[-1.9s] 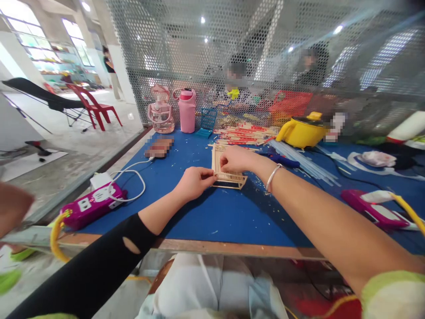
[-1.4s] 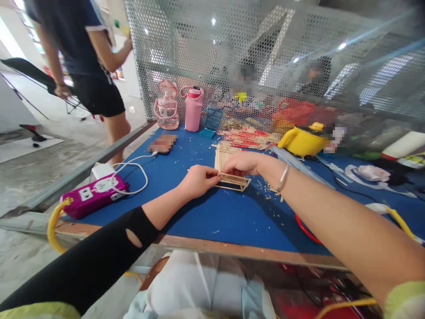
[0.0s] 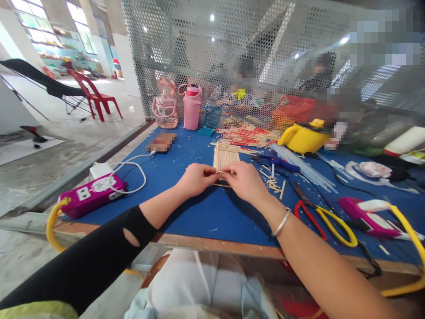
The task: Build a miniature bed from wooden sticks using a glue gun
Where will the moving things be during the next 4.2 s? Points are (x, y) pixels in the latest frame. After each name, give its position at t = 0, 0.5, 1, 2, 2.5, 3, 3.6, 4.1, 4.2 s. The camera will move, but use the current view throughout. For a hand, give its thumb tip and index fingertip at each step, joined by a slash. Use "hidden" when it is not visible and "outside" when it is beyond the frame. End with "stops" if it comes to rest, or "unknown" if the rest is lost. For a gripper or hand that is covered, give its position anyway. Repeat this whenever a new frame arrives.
miniature wooden stick bed: (227, 159) (228, 160) (230, 160) (233, 166) (231, 167) (230, 166) (231, 166) (230, 168) (230, 169)
right hand: (222, 173)/(220, 174) (222, 174)/(220, 175) (224, 174)/(221, 176) (232, 169)/(224, 167) (223, 172)/(221, 173) (256, 174)/(255, 172) (306, 214)/(313, 204) (230, 168)/(224, 168) (223, 169)/(219, 168)

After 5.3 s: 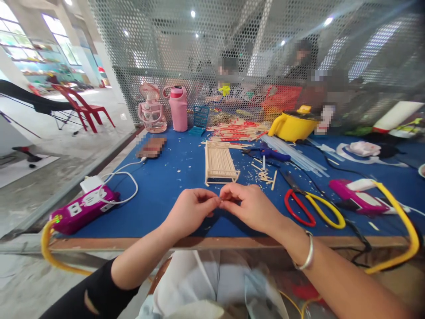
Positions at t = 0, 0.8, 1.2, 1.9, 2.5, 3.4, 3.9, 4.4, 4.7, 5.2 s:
miniature wooden stick bed: (220, 164) (220, 164) (217, 162) (214, 158) (213, 156) (213, 157) (212, 160) (212, 159) (215, 158) (216, 157)
tiny wooden stick piece: (218, 202) (218, 178) (218, 168) (211, 171) (211, 171) (210, 169) (208, 185) stops
left hand: (223, 198)/(223, 205) (206, 180)/(204, 171) (214, 179)/(211, 174) (212, 177)/(213, 176) (213, 176)/(215, 172) (211, 172)/(211, 176) (211, 171)/(211, 177) (211, 172)/(211, 178) stops

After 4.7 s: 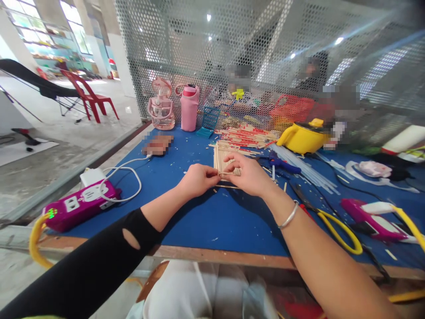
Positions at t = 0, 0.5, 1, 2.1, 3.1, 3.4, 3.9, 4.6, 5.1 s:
miniature wooden stick bed: (226, 163) (228, 162) (232, 167) (239, 151) (243, 159) (235, 161) (231, 162) stops
left hand: (221, 178)/(219, 183) (222, 177)/(217, 185) (223, 177)/(222, 182) (230, 153)/(227, 157) (236, 160)/(230, 164) (236, 165)/(233, 171) (234, 169)/(233, 175) (235, 169)/(234, 175) (237, 168)/(235, 174)
right hand: (230, 175)/(225, 164) (224, 175)/(220, 164) (254, 155)/(253, 151) (279, 176)/(279, 182) (287, 187)/(288, 194) (256, 168)/(260, 183) (240, 169)/(243, 182) stops

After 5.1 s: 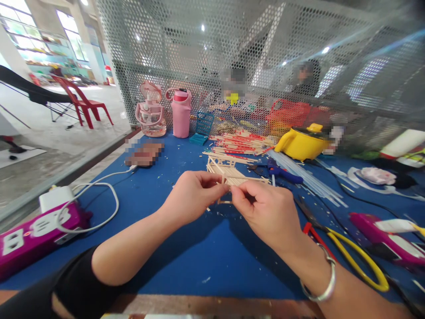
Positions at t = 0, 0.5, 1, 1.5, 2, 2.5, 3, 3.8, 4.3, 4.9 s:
miniature wooden stick bed: (224, 176) (230, 174) (237, 175) (240, 177) (239, 173) (237, 178) (236, 178) (234, 180) (235, 181) (244, 185)
short wooden stick: (227, 183) (226, 185) (228, 187) (281, 168) (260, 195) hidden hidden hidden hidden hidden
left hand: (231, 186)/(229, 192) (229, 187)/(227, 197) (232, 190)/(231, 192) (229, 182)/(228, 180) (227, 173)/(223, 176) (227, 183)/(226, 181) (231, 182)/(229, 183) (241, 195)/(240, 180) (231, 181)/(237, 182) (228, 176)/(230, 181)
right hand: (235, 188)/(240, 202) (235, 189)/(241, 205) (236, 191)/(240, 206) (289, 174)/(282, 190) (262, 193)/(272, 201) (252, 183)/(249, 176) (258, 189)/(255, 183) (242, 183)/(232, 179) (241, 184)/(232, 178) (281, 162)/(275, 156)

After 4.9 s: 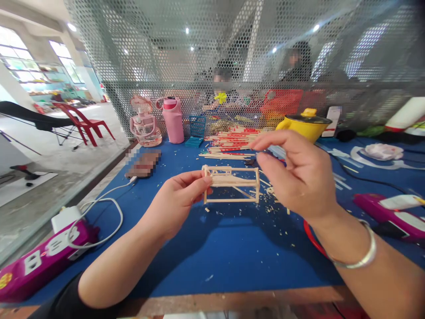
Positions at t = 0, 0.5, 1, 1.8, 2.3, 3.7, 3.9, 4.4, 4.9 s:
miniature wooden stick bed: (230, 183) (219, 183) (221, 183) (223, 184) (216, 174) (211, 169) stops
tiny wooden stick piece: (207, 210) (207, 210) hidden hidden hidden hidden hidden hidden (218, 223)
tiny wooden stick offcut: (216, 179) (215, 177) (218, 183) (223, 186) (221, 186) (211, 212) (210, 213) (216, 215) (217, 216)
left hand: (214, 177)/(219, 182) (220, 182)/(226, 184) (224, 189)/(229, 189) (233, 197)/(230, 182) (229, 192)/(227, 183) (207, 208)/(209, 213) (208, 210)/(210, 214) (215, 217)/(215, 221) (220, 220)/(217, 222)
right hand: (259, 158)/(252, 153) (226, 182)/(217, 180) (228, 186)/(219, 185) (230, 183)/(228, 186) (226, 184)/(225, 188) (218, 214)/(213, 209) (213, 212)/(211, 213) (219, 213)/(216, 216) (222, 212)/(215, 217)

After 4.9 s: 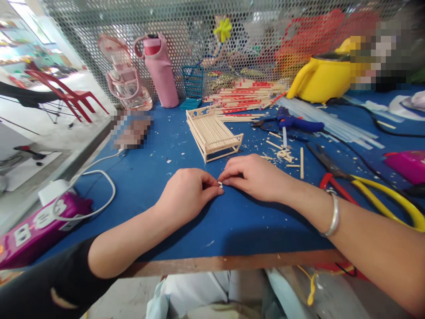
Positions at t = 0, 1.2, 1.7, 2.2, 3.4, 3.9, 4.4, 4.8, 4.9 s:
small wooden stick scrap: hidden hidden hidden hidden hidden (257, 146) (253, 156) (249, 163) (247, 163)
left hand: (224, 188)/(219, 190) (212, 186)/(210, 186) (211, 188)/(208, 187) (213, 188)/(211, 187) (217, 179)/(216, 185) (215, 189)/(216, 189) stops
right hand: (225, 180)/(218, 185) (303, 155)/(292, 160) (287, 160)/(288, 163) (283, 149)/(278, 153) (241, 136)/(242, 140) (259, 135)/(261, 139) (256, 145)/(251, 148) (255, 161)/(249, 167) (249, 165)/(249, 170)

